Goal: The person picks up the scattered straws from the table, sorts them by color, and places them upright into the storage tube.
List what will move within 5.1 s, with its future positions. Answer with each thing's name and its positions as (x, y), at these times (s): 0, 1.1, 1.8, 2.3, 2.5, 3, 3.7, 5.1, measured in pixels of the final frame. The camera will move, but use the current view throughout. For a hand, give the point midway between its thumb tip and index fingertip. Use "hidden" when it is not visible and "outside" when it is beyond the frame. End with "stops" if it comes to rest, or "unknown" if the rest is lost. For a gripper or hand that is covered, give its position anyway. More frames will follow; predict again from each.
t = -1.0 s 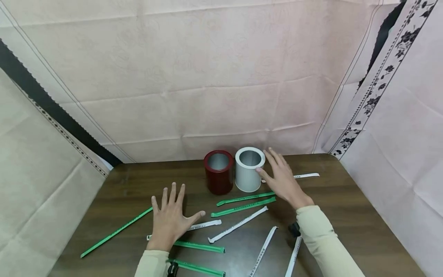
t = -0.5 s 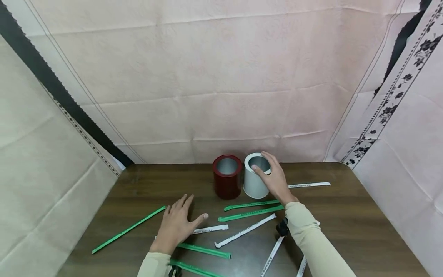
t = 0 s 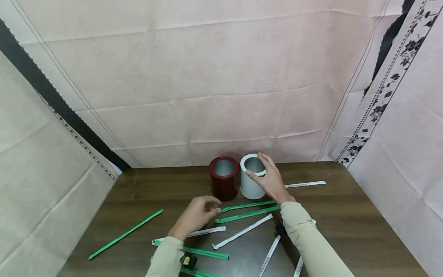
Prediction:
green wrapped straw: (249, 205) (254, 204) (222, 203) (227, 142) (238, 138) (250, 153) (252, 158) (252, 158)
left hand: (220, 208) (247, 212) (219, 204) (227, 141) (236, 135) (250, 153) (228, 174) (189, 250)

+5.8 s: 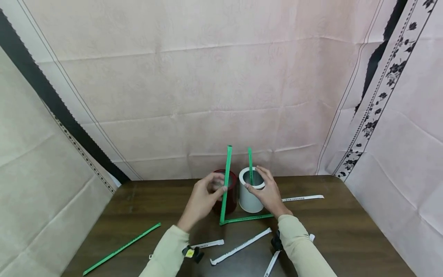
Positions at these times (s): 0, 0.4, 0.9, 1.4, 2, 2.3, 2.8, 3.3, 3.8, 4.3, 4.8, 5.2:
green wrapped straw: (226, 185) (237, 153) (246, 156) (251, 167) stops
green wrapped straw: (123, 249) (123, 249) (123, 249) (123, 249) (123, 249) (123, 249) (123, 249) (131, 239) (165, 214) (214, 183) (238, 152) (243, 145)
left hand: (225, 184) (236, 153) (244, 156) (248, 172) (220, 178) (175, 201) (133, 233) (132, 239) (167, 212) (213, 177) (234, 148) (240, 140)

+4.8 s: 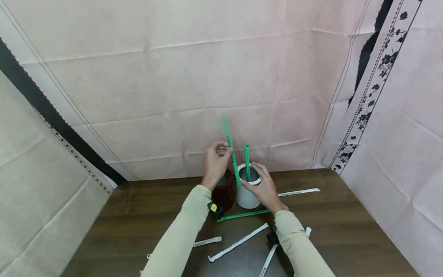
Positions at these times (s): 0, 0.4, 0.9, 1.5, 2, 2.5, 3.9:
green wrapped straw: (232, 151) (237, 143) (245, 165) (244, 165) (244, 165) (244, 165) hidden
green wrapped straw: (246, 214) (246, 214) (246, 214) (246, 214) (244, 218) (226, 219) (236, 153)
left hand: (228, 147) (234, 138) (240, 163) (236, 211) (241, 220) (222, 223) (237, 161)

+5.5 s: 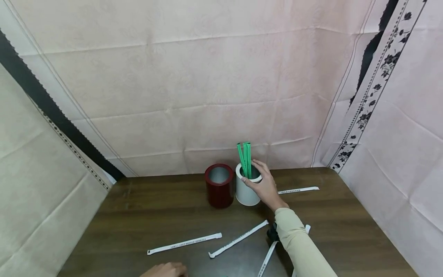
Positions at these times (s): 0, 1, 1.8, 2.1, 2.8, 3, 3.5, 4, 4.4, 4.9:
green wrapped straw: hidden (228, 211) (236, 156) (238, 145) (242, 155) (243, 157) stops
left hand: outside (227, 211) (235, 156) (237, 146) (239, 156) (240, 157) (222, 162) (218, 174) stops

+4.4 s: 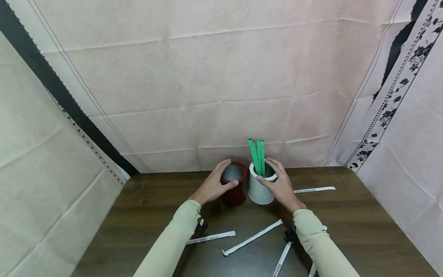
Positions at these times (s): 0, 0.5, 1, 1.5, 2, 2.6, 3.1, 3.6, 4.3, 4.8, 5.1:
white wrapped straw: (199, 240) (199, 240) (199, 240) (199, 240) (200, 237) (201, 220) (213, 160) (220, 146) (228, 165) (225, 170) (225, 170)
left hand: (233, 171) (231, 169) (223, 165) (198, 211) (202, 237) (202, 219) (212, 160) (218, 146) (223, 160) (227, 172) (229, 175)
right hand: (259, 168) (253, 169) (228, 169) (228, 170) (227, 170) (227, 170) (227, 170) (226, 171) (227, 171) (229, 166) (226, 170)

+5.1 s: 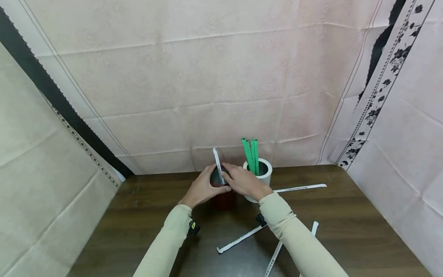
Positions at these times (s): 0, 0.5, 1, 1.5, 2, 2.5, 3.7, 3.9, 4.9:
white wrapped straw: (247, 235) (247, 235) (249, 234) (250, 233) (254, 232) (244, 206) (223, 146) (222, 148) (221, 169)
right hand: (220, 169) (241, 198) (249, 231) (252, 233) (255, 234) (247, 212) (220, 151) (220, 152) (241, 180)

